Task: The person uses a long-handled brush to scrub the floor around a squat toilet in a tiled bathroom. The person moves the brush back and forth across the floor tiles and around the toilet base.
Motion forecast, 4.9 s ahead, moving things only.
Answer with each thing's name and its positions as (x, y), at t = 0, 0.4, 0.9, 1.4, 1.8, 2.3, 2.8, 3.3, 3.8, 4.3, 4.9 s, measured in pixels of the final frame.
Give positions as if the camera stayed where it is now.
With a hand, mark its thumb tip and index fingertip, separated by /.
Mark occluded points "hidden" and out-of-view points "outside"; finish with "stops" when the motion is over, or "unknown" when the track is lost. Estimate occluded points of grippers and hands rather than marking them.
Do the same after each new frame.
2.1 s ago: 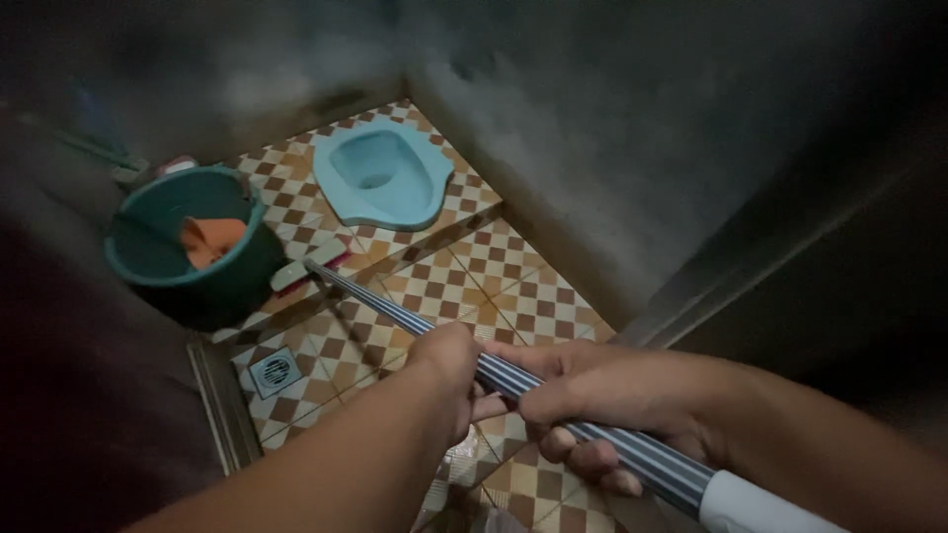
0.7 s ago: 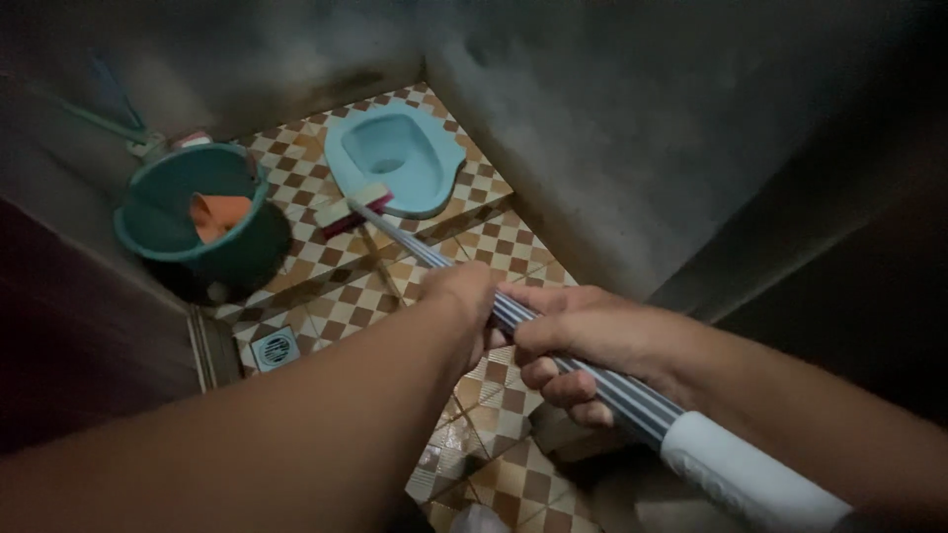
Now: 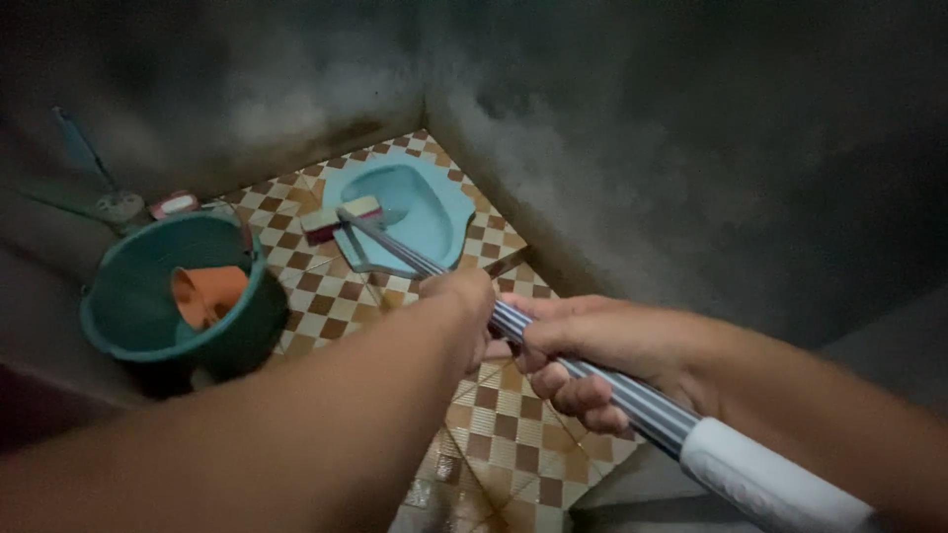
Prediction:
long-handled scrub brush with striped pole: (425, 266) (443, 274) (537, 383) (437, 282) (401, 236) (496, 332) (452, 281) (390, 238) (423, 312) (388, 229) (484, 309)
left hand: (479, 289)/(479, 289) (497, 299)/(503, 293) (589, 413)/(588, 398) (486, 314)/(493, 309) (450, 263)/(466, 266) (550, 374)/(553, 365) (505, 310)/(512, 316) (449, 266)/(467, 278) (470, 348)/(481, 339) (455, 262)/(451, 266) (543, 361)/(504, 334)
right hand: (527, 370)/(478, 324) (545, 388)/(486, 324) outside/(597, 452) (549, 392)/(479, 329) (486, 326)/(434, 273) (651, 504)/(550, 412) (557, 405)/(502, 348) (467, 331)/(423, 287) (553, 447)/(493, 338) (468, 311)/(425, 274) (608, 472)/(550, 363)

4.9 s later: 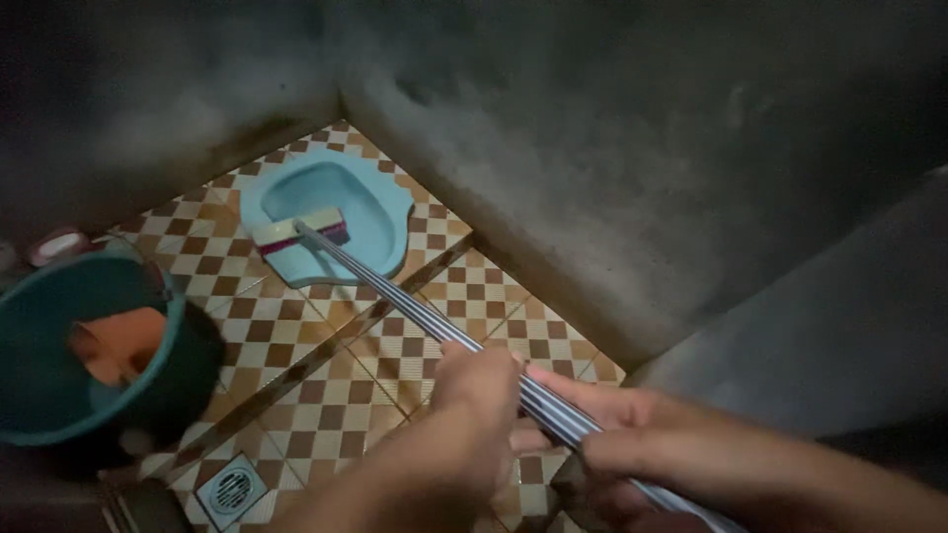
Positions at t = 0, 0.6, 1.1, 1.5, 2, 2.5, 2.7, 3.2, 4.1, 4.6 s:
long-handled scrub brush with striped pole: (436, 323) (345, 280) (302, 230) (337, 184) (401, 147) (349, 173) (374, 157) (469, 216) (430, 185) (484, 235)
left hand: (505, 367)/(461, 341) (406, 300)/(410, 300) (368, 260)/(390, 253) (404, 216)/(416, 212) (459, 175)/(473, 180) (409, 206)/(422, 194) (435, 192)/(453, 186) (520, 268)/(539, 264) (473, 219)/(478, 220) (542, 281)/(568, 283)
right hand: (587, 478)/(512, 368) (452, 385)/(391, 309) (375, 302)/(348, 251) (405, 233)/(365, 218) (457, 186)/(428, 172) (424, 224)/(383, 199) (440, 210)/(405, 192) (564, 321)/(513, 250) (486, 260)/(458, 216) (566, 351)/(526, 278)

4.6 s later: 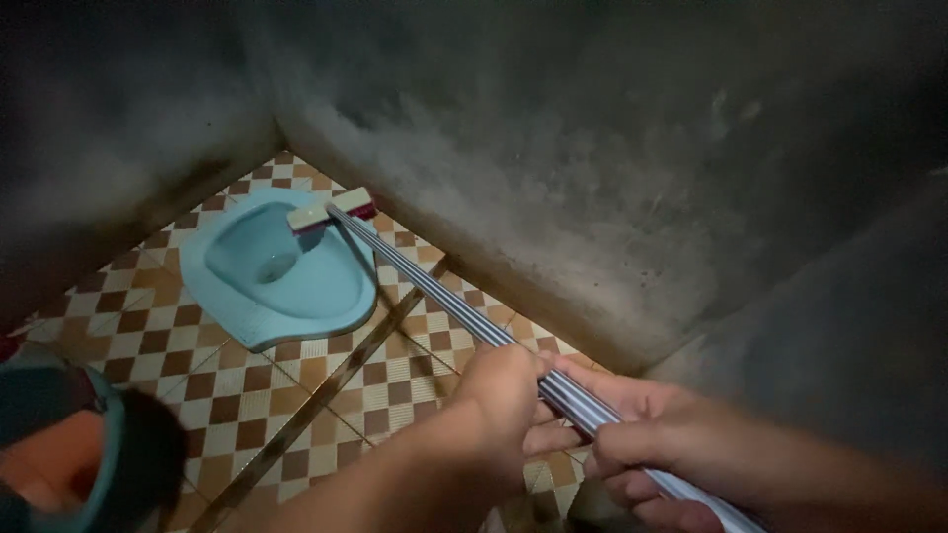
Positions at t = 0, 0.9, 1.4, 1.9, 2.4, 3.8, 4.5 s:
long-handled scrub brush with striped pole: (470, 317) (371, 252) (248, 294) (273, 256) (340, 216) (326, 253) (319, 279)
left hand: (545, 360)/(576, 358) (440, 273)/(468, 275) (343, 294)/(367, 293) (365, 262)/(380, 266) (414, 233)/(422, 238) (410, 263)/(426, 267) (404, 297)/(431, 294)
right hand: (601, 477)/(527, 362) (457, 333)/(421, 284) (345, 370)/(299, 341) (357, 330)/(330, 288) (418, 281)/(383, 250) (414, 328)/(373, 286) (417, 364)/(363, 325)

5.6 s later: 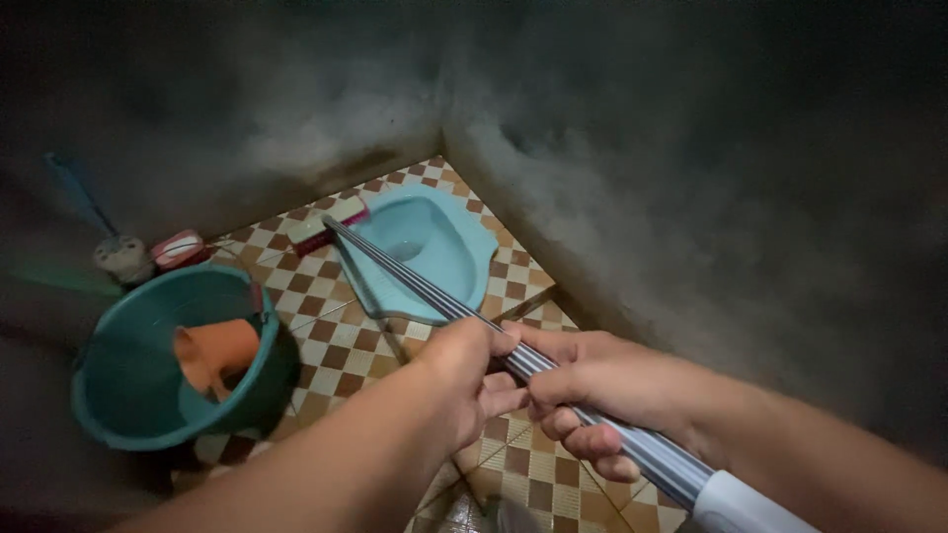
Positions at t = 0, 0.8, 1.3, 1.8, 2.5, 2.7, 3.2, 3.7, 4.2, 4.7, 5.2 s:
long-handled scrub brush with striped pole: (447, 305) (527, 282) (529, 331) (585, 392) outside outside outside outside outside outside outside
left hand: (504, 348)/(517, 336) (589, 328)/(604, 339) (588, 390)/(611, 389) (640, 440)/(668, 454) outside outside outside outside outside outside outside
right hand: (542, 407)/(475, 349) (599, 395)/(567, 338) (608, 488)/(561, 408) outside/(630, 482) outside outside outside outside outside outside outside

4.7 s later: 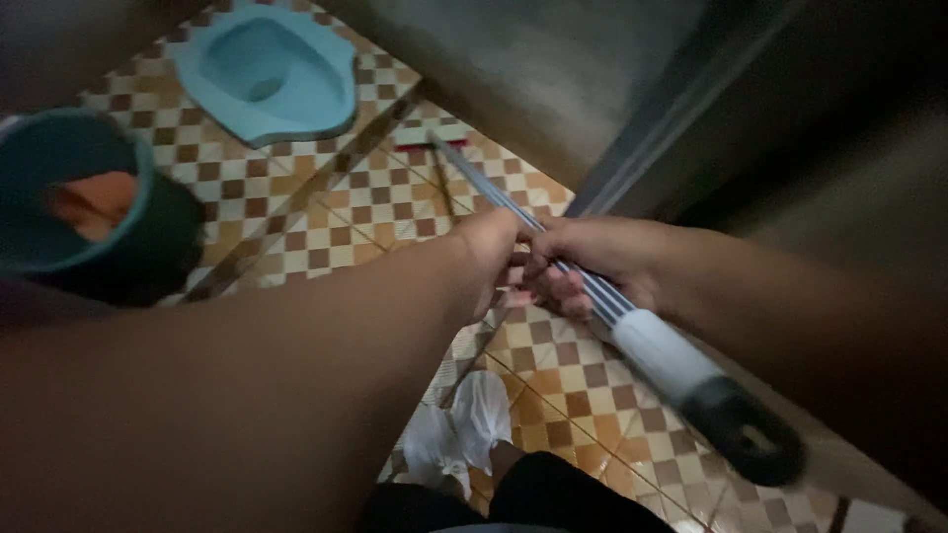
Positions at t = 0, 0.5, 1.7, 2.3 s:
long-handled scrub brush with striped pole: (495, 195) (506, 219) (517, 158) (494, 194)
left hand: (541, 243)/(543, 243) (563, 260)/(584, 261) (557, 191)/(571, 195) (528, 225)/(559, 228)
right hand: (526, 277)/(514, 246) (556, 298)/(530, 265) (553, 236)/(538, 203) (527, 272)/(502, 238)

